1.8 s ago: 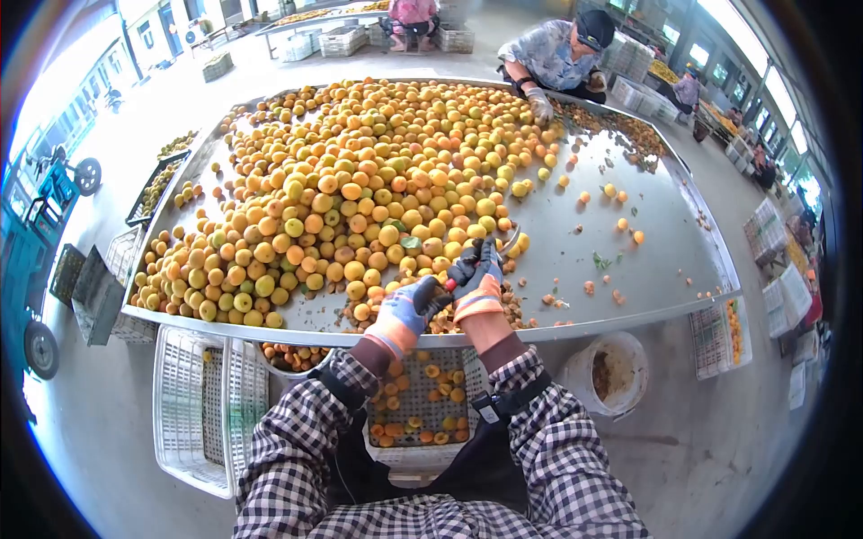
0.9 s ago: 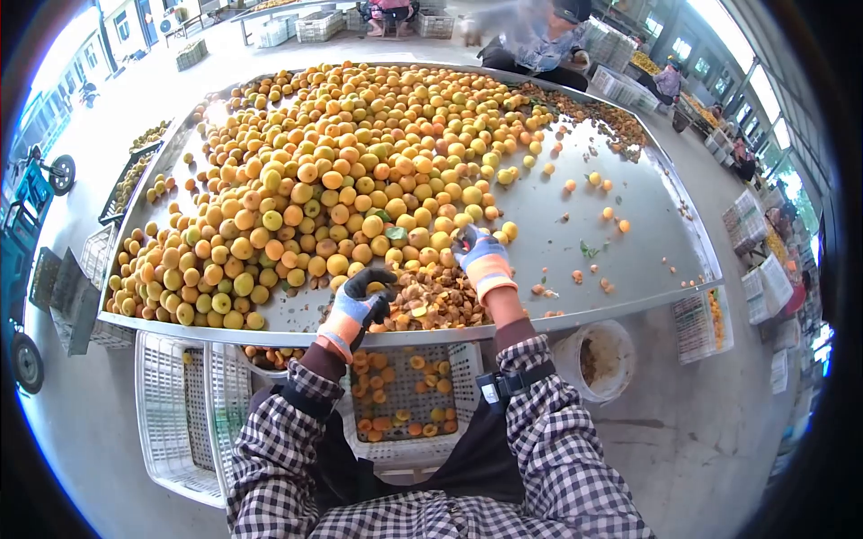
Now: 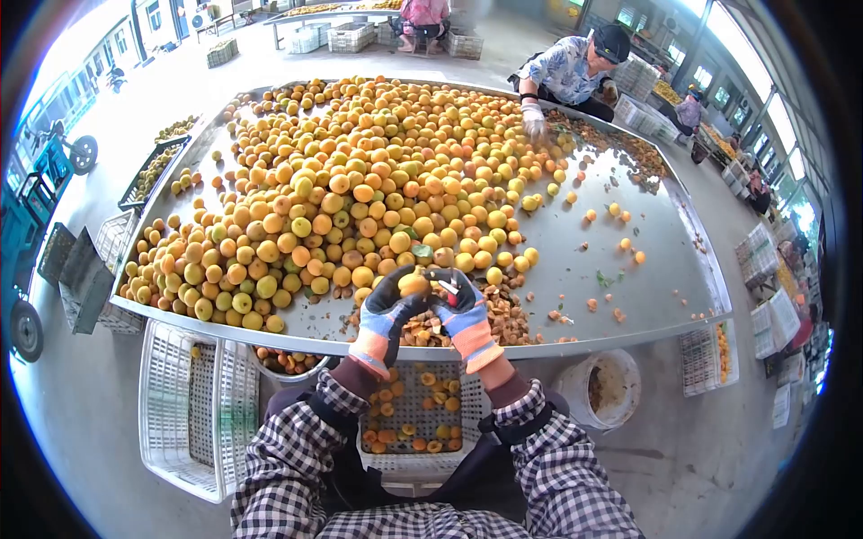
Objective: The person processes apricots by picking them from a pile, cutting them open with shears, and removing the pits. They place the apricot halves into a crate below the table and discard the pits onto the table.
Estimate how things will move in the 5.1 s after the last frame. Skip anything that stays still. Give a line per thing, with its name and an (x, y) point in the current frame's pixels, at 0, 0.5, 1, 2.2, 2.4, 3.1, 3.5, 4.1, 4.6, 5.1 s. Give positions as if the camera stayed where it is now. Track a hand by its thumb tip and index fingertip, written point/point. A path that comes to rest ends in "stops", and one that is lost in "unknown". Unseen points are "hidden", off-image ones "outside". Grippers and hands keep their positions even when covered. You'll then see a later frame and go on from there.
curved knife with red handle: (442, 284) (418, 297) (415, 297) (423, 296) (421, 296) (438, 328) (532, 281) (508, 295) (512, 271) (515, 273)
orange-yellow apricot: (413, 286) (402, 290) (404, 287) (416, 286) (418, 287) (409, 289) (435, 315) (442, 317) stops
left hand: (421, 298)/(413, 267) (413, 303)/(413, 272) (419, 290)/(419, 274) (426, 292)/(418, 270) (424, 296)/(416, 269) (403, 289)/(411, 261) (442, 327)/(446, 295) (454, 330)/(455, 306) (450, 326)/(454, 305) (456, 323)/(458, 307)
right hand: (427, 298)/(432, 271) (421, 325)/(421, 298) (418, 321)/(417, 301) (418, 312)/(426, 276) (413, 312)/(422, 277) (437, 354)/(418, 310) (507, 272)/(496, 267) (469, 290)/(464, 279) (490, 261)/(483, 258) (508, 253)/(496, 263)

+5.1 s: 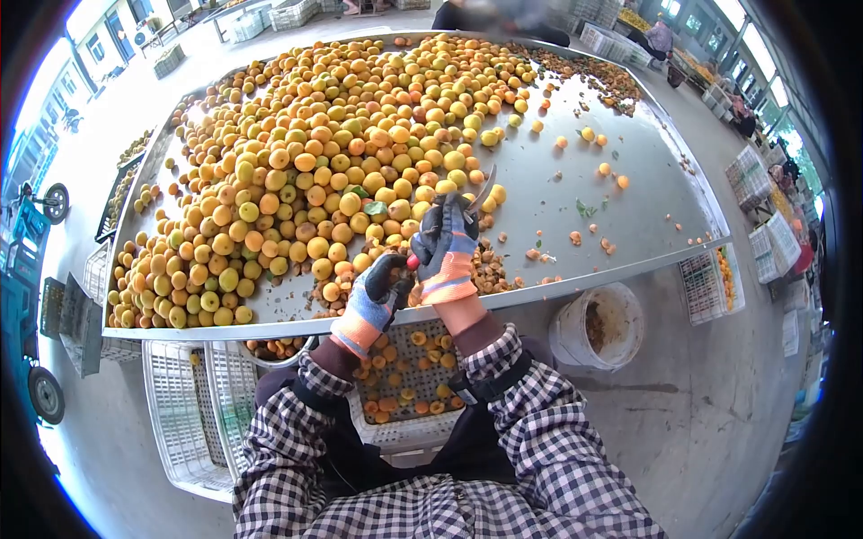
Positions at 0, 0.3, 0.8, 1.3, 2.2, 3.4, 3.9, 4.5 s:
curved knife with red handle: (465, 216) (467, 220) (468, 230) (494, 199) (483, 188) (385, 252) (368, 256) (369, 252)
orange-yellow apricot: (399, 275) (403, 274) (406, 275) (382, 270) (398, 323) hidden hidden hidden
yellow apricot: hidden hidden hidden hidden (477, 187) (356, 242) (345, 246) (342, 248)
left hand: (410, 281)/(410, 263) (412, 281)/(412, 263) (416, 283)/(415, 263) (389, 259)/(389, 233) (415, 320)/(431, 303) (355, 253)/(353, 226) (349, 253)/(351, 227) (356, 257)/(354, 228)
right hand: (453, 195)/(442, 208) (457, 198)/(449, 219) (463, 203)/(454, 227) (482, 178)/(474, 189) (473, 196)/(479, 181) (374, 269)/(380, 248) (367, 278)/(369, 257) (365, 276)/(361, 257)

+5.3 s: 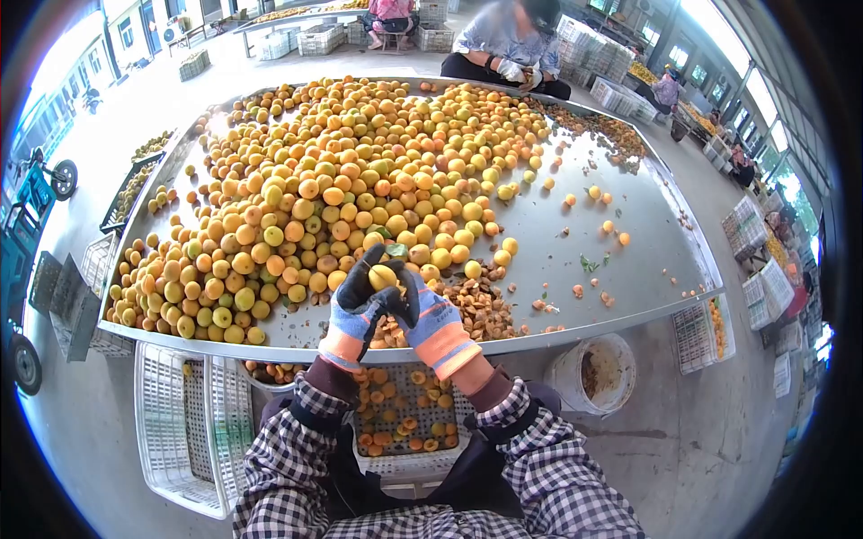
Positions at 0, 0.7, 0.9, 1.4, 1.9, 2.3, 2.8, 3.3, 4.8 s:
curved knife with red handle: (402, 287) (399, 295) (398, 297) (395, 302) (419, 285) (393, 336) (510, 269) (505, 262) (503, 257)
yellow apricot: (383, 278) (391, 284) (392, 286) (388, 293) (392, 291) (367, 284) (418, 311) (425, 313) (385, 322)
left hand: (396, 291)/(381, 247) (390, 292)/(384, 272) (398, 298)/(390, 275) (394, 305)/(389, 283) (382, 305)/(395, 283) (360, 289)/(369, 268) (427, 322)/(430, 301) (434, 321)/(434, 302) (407, 342)/(397, 323)
right hand: (392, 302)/(401, 274) (393, 305)/(401, 263) (395, 308)/(397, 265) (388, 320)/(388, 273) (399, 312)/(393, 272) (404, 363)/(380, 326) (487, 255)/(474, 251) (480, 250)/(469, 244) (485, 247)/(481, 249)

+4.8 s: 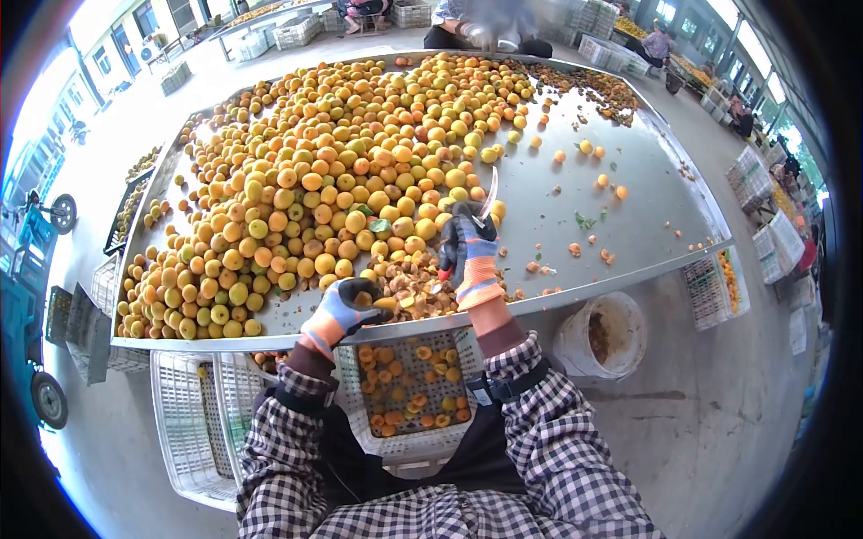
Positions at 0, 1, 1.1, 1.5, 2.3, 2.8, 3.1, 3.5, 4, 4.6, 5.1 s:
curved knife with red handle: (480, 220) (408, 260) (395, 268) (376, 271) (375, 270) (376, 268) (376, 266) (377, 264) (403, 247) (469, 231) (459, 228)
greenish-yellow apricot: hidden (369, 261) (363, 260) (355, 257) (359, 260) (365, 255) (373, 255) (367, 261) (337, 259) (392, 283) (396, 284)
left hand: (390, 317)/(380, 299) (368, 270)/(365, 249) (361, 265)/(363, 245) (355, 266)/(357, 247) (361, 272)/(356, 253) (364, 257)/(372, 245) (374, 266)/(366, 247) (366, 270)/(357, 249) (335, 261)/(340, 240) (402, 294)/(401, 268) (409, 293)/(407, 272)
right hand: (460, 211)/(456, 214) (387, 263)/(390, 253) (378, 275)/(385, 259) (370, 293)/(374, 272) (365, 283)/(371, 274) (367, 275)/(377, 258) (372, 274)/(381, 248) (361, 285)/(363, 249) (381, 282)/(378, 251) (442, 218)/(430, 216) (433, 221)/(421, 216)

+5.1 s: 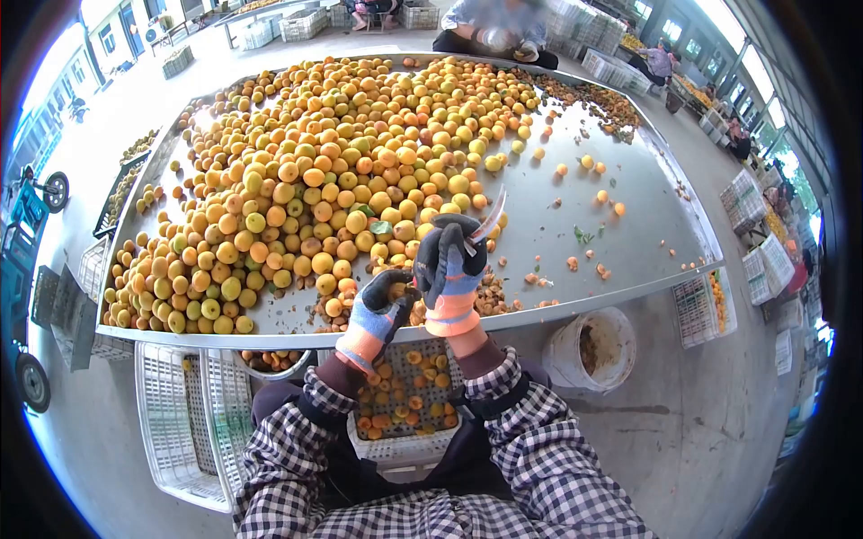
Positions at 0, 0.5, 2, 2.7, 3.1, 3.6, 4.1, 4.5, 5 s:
curved knife with red handle: (472, 239) (467, 243) (480, 233) (441, 247) (391, 271) (382, 267) (376, 269) (368, 272) hidden
left hand: (412, 299)/(411, 278) (406, 295)/(410, 274) (350, 281)/(335, 259) (345, 268)/(356, 254) (365, 276)/(359, 243) (354, 280)/(354, 238) (355, 281)/(362, 243) (360, 271)/(356, 241) (342, 262)/(357, 239)
right hand: (447, 230)/(434, 223) (461, 228)/(448, 226) (464, 220)/(459, 223) (418, 255)/(418, 246) (383, 286)/(389, 279) (381, 293)/(386, 270) (383, 301)/(383, 271) (369, 301)/(365, 278) (359, 299)/(355, 273)

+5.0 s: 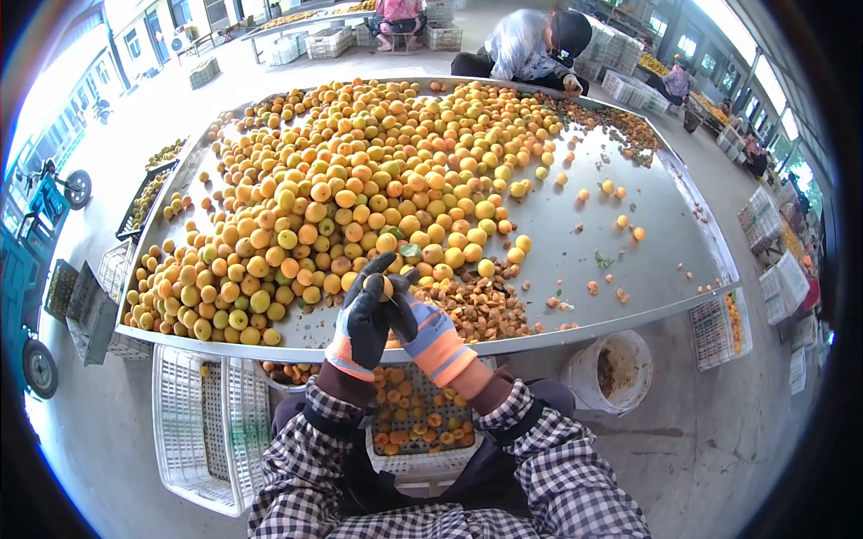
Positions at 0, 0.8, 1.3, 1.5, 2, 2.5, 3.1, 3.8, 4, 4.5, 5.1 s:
curved knife with red handle: hidden hidden (403, 298) (413, 301) (430, 319) (512, 267) (505, 261) (500, 270) (503, 260) (415, 294) (406, 305)
yellow apricot: (380, 286) (400, 289) (397, 292) (402, 293) (385, 293) (423, 307) (431, 306) (431, 306) hidden hidden hidden
left hand: (378, 282)/(391, 260) (404, 295)/(401, 275) (402, 302)/(396, 275) (402, 304)/(388, 263) (389, 304)/(388, 277) (435, 319)/(434, 284) (433, 320)/(437, 280) (432, 311)/(428, 273) (416, 288)/(401, 256) (406, 294)/(398, 264) (378, 279)/(403, 277)
right hand: (390, 317)/(387, 293) (404, 313)/(411, 278) (396, 316)/(402, 275) (406, 311)/(408, 274) (437, 338)/(418, 314) (500, 255)/(482, 246) (499, 242)/(489, 247) (497, 251)/(486, 257) (490, 243)/(482, 248) (408, 299)/(411, 289) (404, 314)/(404, 301)

